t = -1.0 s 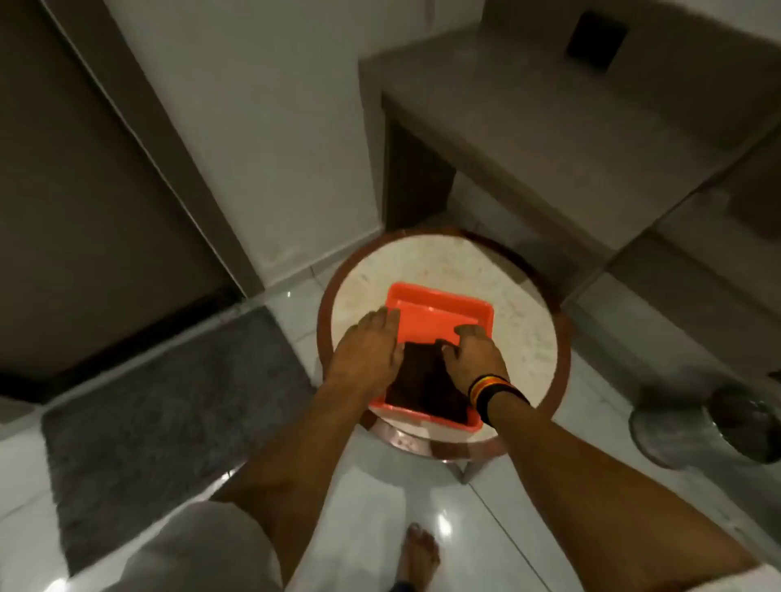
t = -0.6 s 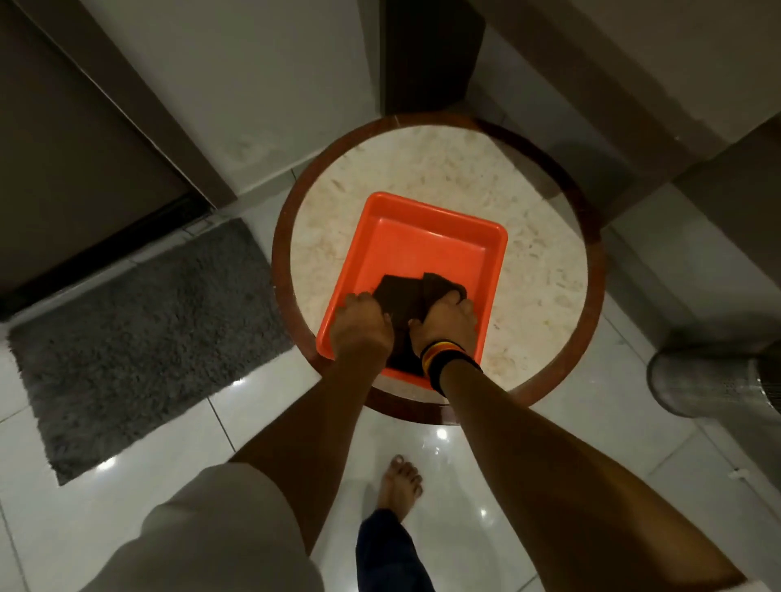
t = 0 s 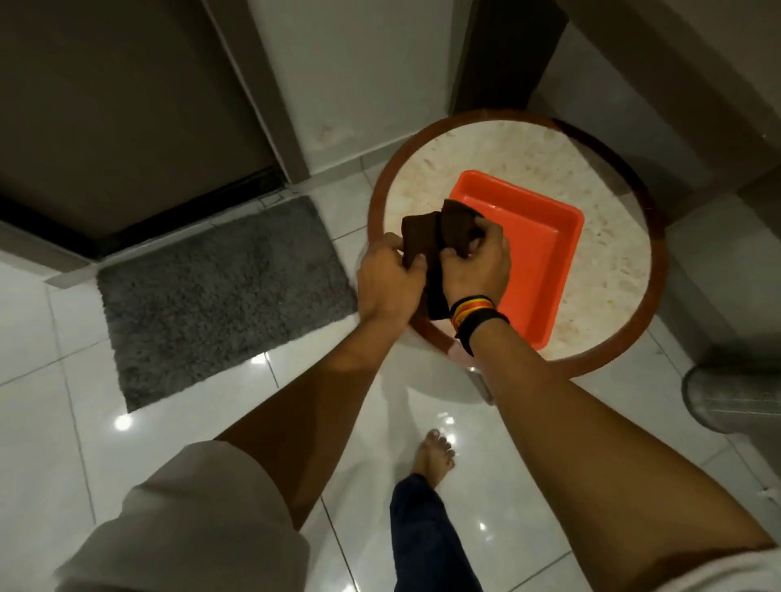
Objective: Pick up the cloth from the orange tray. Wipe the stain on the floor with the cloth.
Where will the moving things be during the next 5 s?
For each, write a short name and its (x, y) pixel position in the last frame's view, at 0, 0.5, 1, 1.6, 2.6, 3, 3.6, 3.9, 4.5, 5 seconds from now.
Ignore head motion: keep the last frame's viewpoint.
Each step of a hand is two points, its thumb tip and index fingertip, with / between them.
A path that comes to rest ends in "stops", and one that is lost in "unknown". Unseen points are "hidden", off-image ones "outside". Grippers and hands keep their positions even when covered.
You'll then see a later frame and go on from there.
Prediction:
dark brown cloth: (437, 253) (259, 522) (314, 505) (320, 473) (313, 427) (311, 415) (278, 467) (290, 466) (279, 458) (299, 429)
left hand: (422, 255)/(407, 251) (243, 515)/(241, 514) (290, 520)/(281, 509) (272, 534)/(237, 478) stops
right hand: (451, 257)/(472, 227) (276, 511)/(295, 476) (328, 503)/(336, 479) (295, 467)/(325, 445) (298, 424)/(310, 403) (296, 414)/(308, 391) (263, 480)/(256, 461) (276, 480)/(275, 455) (262, 477)/(255, 452) (286, 428)/(302, 407)

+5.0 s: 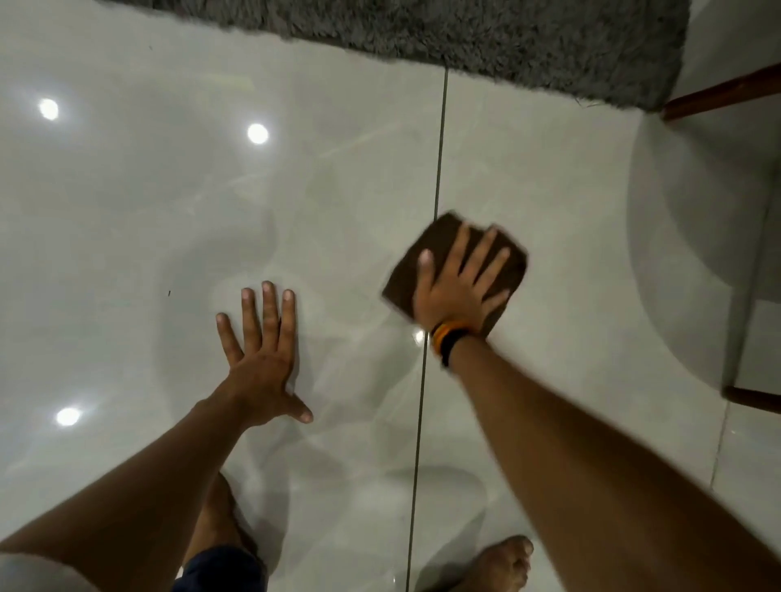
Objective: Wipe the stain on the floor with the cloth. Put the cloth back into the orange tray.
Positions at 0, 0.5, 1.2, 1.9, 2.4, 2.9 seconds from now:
dark brown cloth: (455, 275) (428, 342) (426, 416) hidden hidden hidden
left hand: (322, 429)/(281, 295) (322, 423)/(279, 293) (410, 407)/(381, 398) unknown
right hand: (426, 256)/(463, 236) (393, 329)/(430, 293) (431, 426)/(440, 424) unknown

